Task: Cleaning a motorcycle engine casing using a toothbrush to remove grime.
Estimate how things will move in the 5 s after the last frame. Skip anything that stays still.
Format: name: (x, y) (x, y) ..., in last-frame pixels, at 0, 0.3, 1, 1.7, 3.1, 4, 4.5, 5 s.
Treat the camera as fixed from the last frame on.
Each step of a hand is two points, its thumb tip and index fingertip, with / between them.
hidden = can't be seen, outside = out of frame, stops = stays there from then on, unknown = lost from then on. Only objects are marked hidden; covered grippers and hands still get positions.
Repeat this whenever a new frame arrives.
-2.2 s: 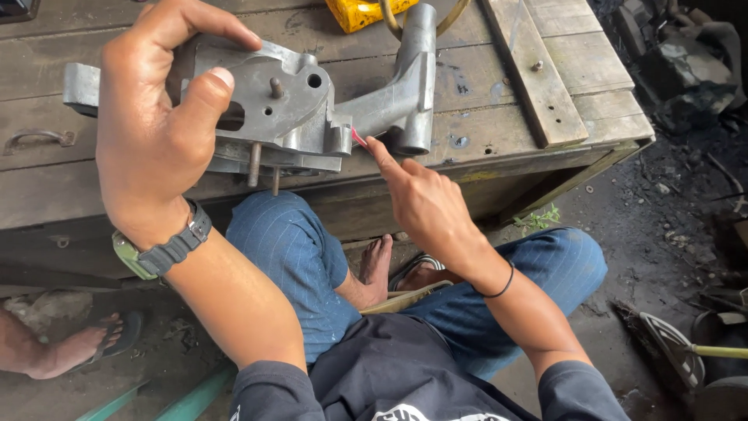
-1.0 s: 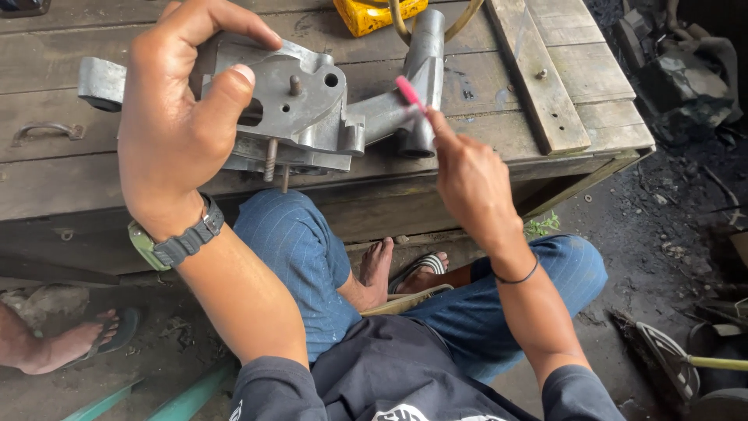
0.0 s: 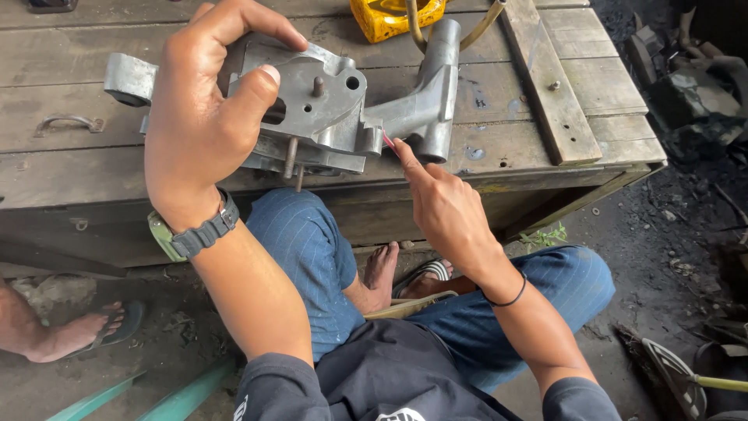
pink toothbrush: (389, 141) (427, 110) (420, 113) (387, 137) (387, 134) (408, 117) (430, 103) (432, 103)
right hand: (430, 180)/(404, 133) (456, 155)/(443, 118) (449, 158)/(437, 119) (438, 179)/(412, 133) (435, 177)/(405, 131) (445, 162)/(425, 128) (451, 154)/(442, 114) (456, 157)/(441, 120)

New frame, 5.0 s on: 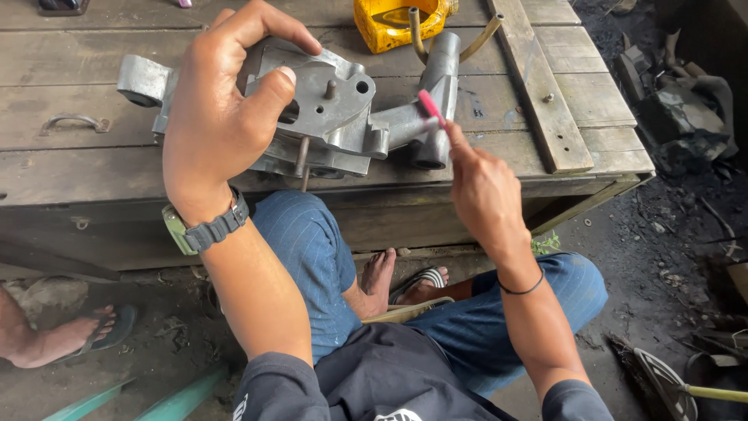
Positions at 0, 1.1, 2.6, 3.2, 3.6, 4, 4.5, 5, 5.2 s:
pink toothbrush: (435, 111) (392, 150) (421, 120) (390, 155) (382, 160) (384, 158) (394, 147) (398, 148) (431, 112)
left hand: (284, 78)/(312, 56) (283, 80)/(314, 57) (274, 90)/(312, 59) stops
right hand: (456, 163)/(443, 127) (421, 184)/(401, 146) (446, 172)/(432, 129) (421, 188)/(397, 146) (423, 190)/(398, 151) (425, 191)/(401, 146) (430, 184)/(408, 141) (434, 179)/(410, 143) (456, 162)/(442, 128)

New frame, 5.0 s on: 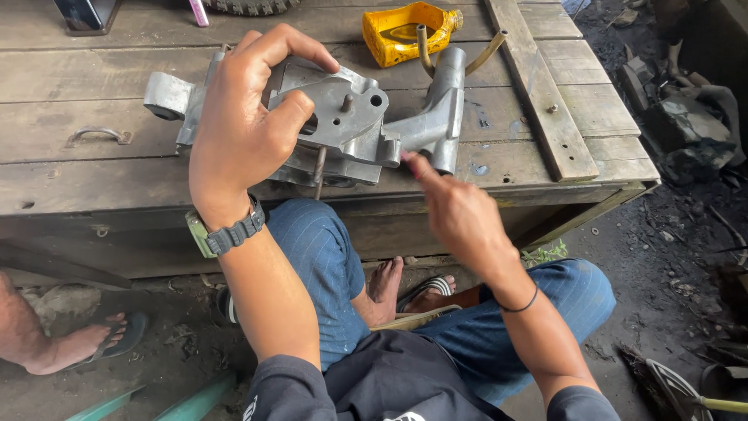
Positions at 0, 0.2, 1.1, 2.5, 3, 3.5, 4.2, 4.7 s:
pink toothbrush: (407, 158) (439, 124) (442, 126) (411, 160) (398, 169) (412, 138) (390, 172) (404, 138)
grey metal engine casing: (331, 120) (331, 121) (333, 122) (334, 121) (333, 121) (334, 119) (334, 123) (302, 113)
left hand: (295, 106)/(331, 78) (295, 107)/(330, 79) (297, 107)/(330, 80) (297, 106)/(330, 78) (296, 105)/(329, 80) (297, 105)/(329, 75) (295, 107)/(328, 79) (149, 17)/outside
right hand: (443, 187)/(419, 153) (464, 171)/(449, 138) (468, 171)/(453, 139) (442, 191)/(418, 146) (435, 205)/(411, 161) (448, 188)/(427, 145) (429, 204)/(404, 161) (437, 191)/(420, 150)

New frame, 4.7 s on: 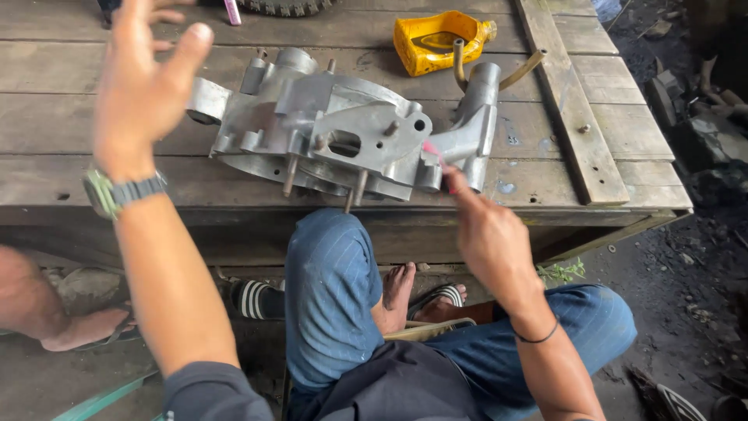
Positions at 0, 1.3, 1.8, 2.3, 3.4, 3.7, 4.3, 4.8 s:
pink toothbrush: (437, 157) (450, 157) (458, 153) hidden (437, 198) (440, 201) (456, 162) (433, 201)
left hand: (205, 33)/outside (154, 14)/outside (166, 2)/outside (271, 79)/(282, 47) (369, 132)/(367, 95) (362, 135)/(367, 96) (351, 140)/(359, 99) (349, 135)/(357, 95)
right hand: (466, 212)/(452, 169) (468, 221)/(459, 173) (472, 225)/(464, 185) (456, 220)/(457, 229) (451, 219)/(442, 187) (456, 219)/(447, 189) (473, 210)/(464, 172) (452, 214)/(439, 201)

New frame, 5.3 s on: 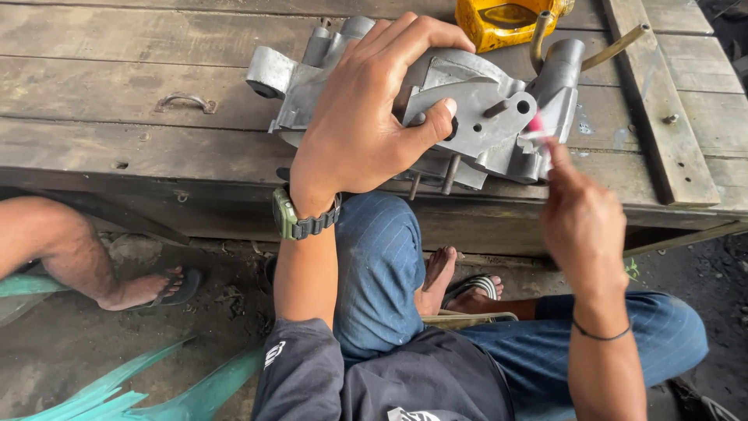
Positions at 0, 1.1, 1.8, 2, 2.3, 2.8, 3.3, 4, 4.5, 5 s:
pink toothbrush: (539, 130) (553, 126) (540, 132) (520, 178) (536, 140) (511, 183) (521, 179) (508, 185) (538, 136) (539, 127)
left hand: (459, 102)/(465, 54) (474, 102)/(476, 55) (464, 103)/(472, 58) (469, 105)/(473, 56) (462, 114)/(471, 60) (484, 132)/(463, 43) (468, 111)/(469, 43) (460, 106)/(470, 54) stops
right hand: (557, 190)/(541, 149) (564, 187)/(558, 140) (555, 190)/(549, 148) (540, 200)/(526, 176) (554, 189)/(547, 152) (525, 199)/(522, 174) (538, 199)/(520, 164) (529, 208)/(514, 180) (550, 195)/(542, 148) (562, 187)/(553, 136)

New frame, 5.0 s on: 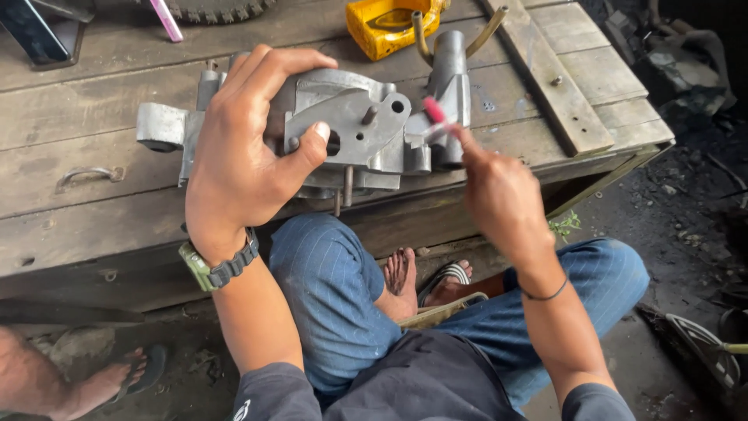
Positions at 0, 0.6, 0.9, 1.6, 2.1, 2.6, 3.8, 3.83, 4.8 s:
pink toothbrush: (441, 118) (415, 136) (426, 170) (421, 172) (417, 140) (451, 115) (462, 109) (460, 112) (453, 118)
grey metal engine casing: (323, 129) (326, 130) (324, 129) (318, 129) (324, 130) (327, 131) (346, 88) (347, 86) (346, 94)
left hand: (329, 122)/(331, 70) (328, 124)/(330, 71) (328, 125)/(328, 71) (326, 125)/(323, 70) (329, 125)/(323, 73) (333, 125)/(326, 71) (336, 107)/(326, 63) (335, 108)/(325, 64) (341, 113)/(325, 71)
right hand: (476, 167)/(455, 122) (457, 189)/(438, 155) (447, 197)/(429, 164) (458, 200)/(430, 160) (458, 190)/(433, 157) (481, 167)/(462, 124) (494, 78)/(508, 110) (490, 79)/(507, 110) (494, 89)/(506, 100)

